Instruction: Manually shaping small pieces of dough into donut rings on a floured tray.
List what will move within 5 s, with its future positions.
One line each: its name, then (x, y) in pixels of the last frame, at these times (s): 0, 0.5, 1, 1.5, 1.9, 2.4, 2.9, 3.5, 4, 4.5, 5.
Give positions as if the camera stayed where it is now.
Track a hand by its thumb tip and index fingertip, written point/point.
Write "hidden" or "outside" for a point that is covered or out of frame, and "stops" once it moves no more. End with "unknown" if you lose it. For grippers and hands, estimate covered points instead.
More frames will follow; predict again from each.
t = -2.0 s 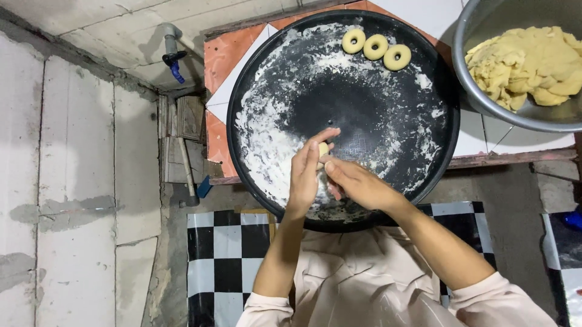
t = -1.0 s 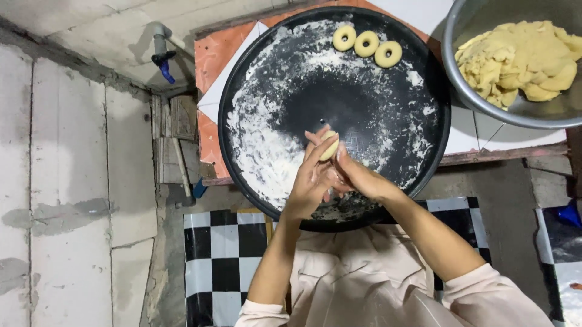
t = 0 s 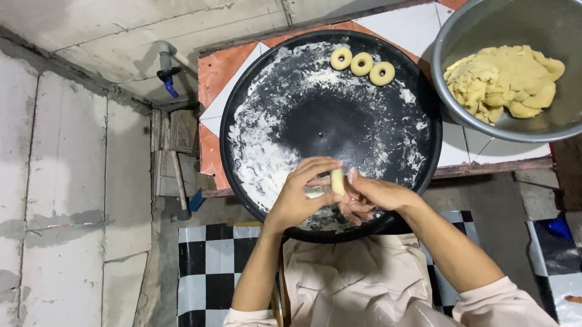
pale yellow dough ring: (337, 182) (333, 181) (329, 188) (333, 185) (325, 180) (326, 180) (373, 94) (336, 119) (342, 147) (332, 128) (341, 134)
left hand: (343, 197)/(339, 163) (339, 201)/(334, 161) (334, 201)/(336, 173) (336, 202)/(336, 171) (338, 200)/(331, 163) (323, 197)/(321, 164) (286, 197)/(282, 178) (315, 182)/(315, 164) (287, 117)/(310, 90) (285, 168)/(284, 161) (313, 131)/(329, 126)
right hand: (347, 164)/(355, 206) (337, 169)/(353, 216) (330, 172)/(344, 224) (334, 166)/(349, 222) (331, 170)/(342, 212) (344, 152)/(330, 197) (344, 124)/(357, 109) (346, 113)/(340, 121) (344, 134)/(338, 150) (326, 147)/(332, 131) (355, 118)/(338, 138)

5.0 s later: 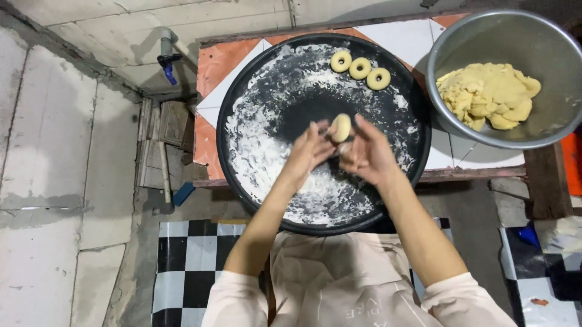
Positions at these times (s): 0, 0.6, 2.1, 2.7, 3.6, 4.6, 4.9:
pale yellow dough ring: (341, 127) (326, 163) (327, 148) (330, 153) (328, 166) (332, 174) (329, 171)
left hand: (315, 122)/(328, 121) (287, 112)/(324, 90) (334, 161)/(338, 131) (339, 172)/(343, 139) (328, 182)/(332, 148) (335, 201)/(338, 159) (336, 190)/(330, 157)
right hand: (355, 113)/(338, 130) (338, 146)/(319, 158) (366, 132)/(315, 153) (357, 147)/(312, 163) (327, 153)/(331, 184) (328, 169)/(318, 197) (328, 173)/(316, 188)

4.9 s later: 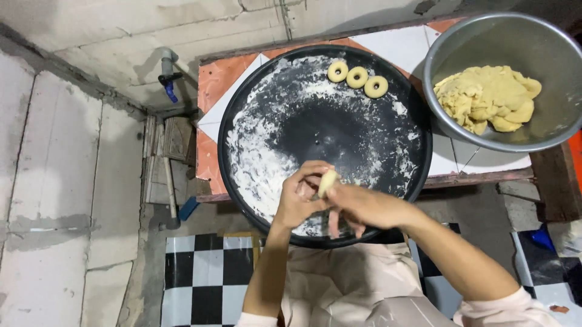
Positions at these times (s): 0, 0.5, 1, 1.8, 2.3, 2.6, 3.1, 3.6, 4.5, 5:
pale yellow dough ring: (327, 183) (332, 173) (315, 132) (323, 140) (355, 127) (348, 136) (349, 140) (348, 140) (341, 155) (342, 150)
left hand: (336, 202)/(328, 169) (339, 191)/(328, 160) (315, 142)/(307, 128) (314, 114)/(333, 115) (353, 131)/(349, 121) (350, 142)/(349, 121) (354, 153)/(355, 127) (349, 160)/(347, 132) (333, 159)/(342, 138) (311, 151)/(320, 130)
right hand: (326, 186)/(315, 201) (334, 172)/(316, 195) (318, 141)/(313, 140) (330, 140)/(324, 142) (388, 119)/(342, 132) (379, 124)/(333, 138) (372, 119)/(339, 165) (360, 116)/(361, 171) (344, 144)/(339, 184) (343, 144)/(331, 181)

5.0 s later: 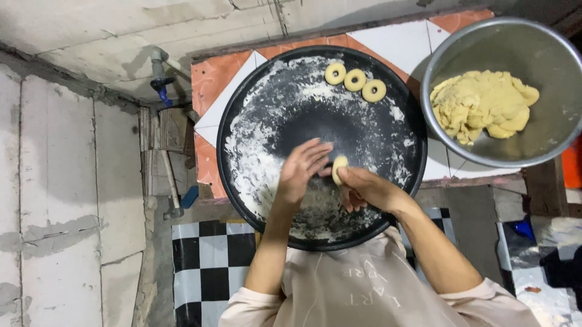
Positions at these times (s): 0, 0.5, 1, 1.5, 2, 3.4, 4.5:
pale yellow dough ring: (340, 170) (342, 172) (340, 171) (374, 124) (326, 139) (342, 133) (305, 75)
left hand: (310, 172)/(319, 145) (346, 185)/(342, 151) (341, 183)/(339, 154) (280, 166)/(281, 157) (296, 167)/(301, 160) (289, 151)/(294, 137) (279, 161)/(286, 150)
right hand: (340, 167)/(329, 197) (347, 166)/(333, 190) (352, 164)/(335, 188) (346, 143)/(353, 137) (326, 143)/(328, 139) (325, 153)/(338, 153) (298, 97)/(305, 90)

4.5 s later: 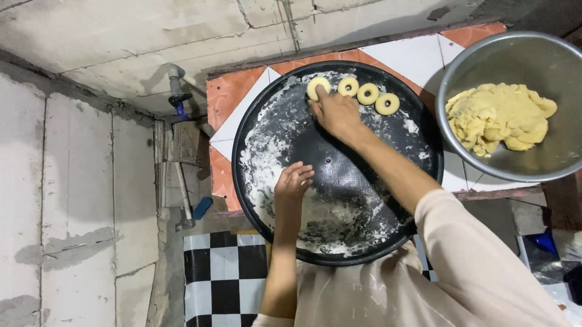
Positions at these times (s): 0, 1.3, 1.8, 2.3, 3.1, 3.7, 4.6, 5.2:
pale yellow dough ring: (318, 88) (331, 83) stops
left hand: (294, 174)/(301, 163) (456, 132)/(466, 110) (455, 135)/(452, 124) (485, 126)/(474, 112) (469, 123)/(474, 97) (466, 133)/(470, 90) (484, 106)/(507, 92) (479, 112)/(486, 87)
right hand: (312, 110)/(319, 102) (479, 155)/(482, 80) (455, 147)/(466, 89) (496, 116)/(497, 75) (485, 103)/(484, 79) (491, 144)/(479, 86) (489, 126)/(493, 87) (474, 133)/(480, 83)

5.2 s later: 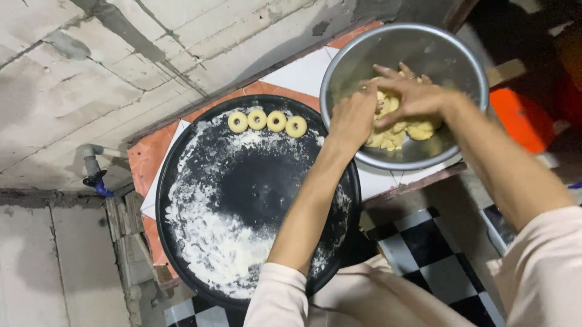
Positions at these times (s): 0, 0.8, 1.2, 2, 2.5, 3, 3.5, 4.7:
small yellow dough piece: hidden (365, 85) (374, 90) (371, 102) (307, 126) (253, 209) (254, 197) (263, 191)
left hand: (374, 115)/(371, 91) (372, 99)/(364, 69) (379, 95)/(370, 95) (383, 100)/(373, 106) (308, 109)/(317, 112) (247, 192)/(224, 189) (233, 187)/(229, 170) (258, 188)/(253, 171)
right hand: (372, 137)/(367, 87) (373, 81)/(363, 86) (363, 71)/(364, 107) (373, 87)/(378, 101) (368, 108)/(361, 108) (329, 132)/(320, 124) (238, 203)/(226, 193) (373, 110)/(379, 94)

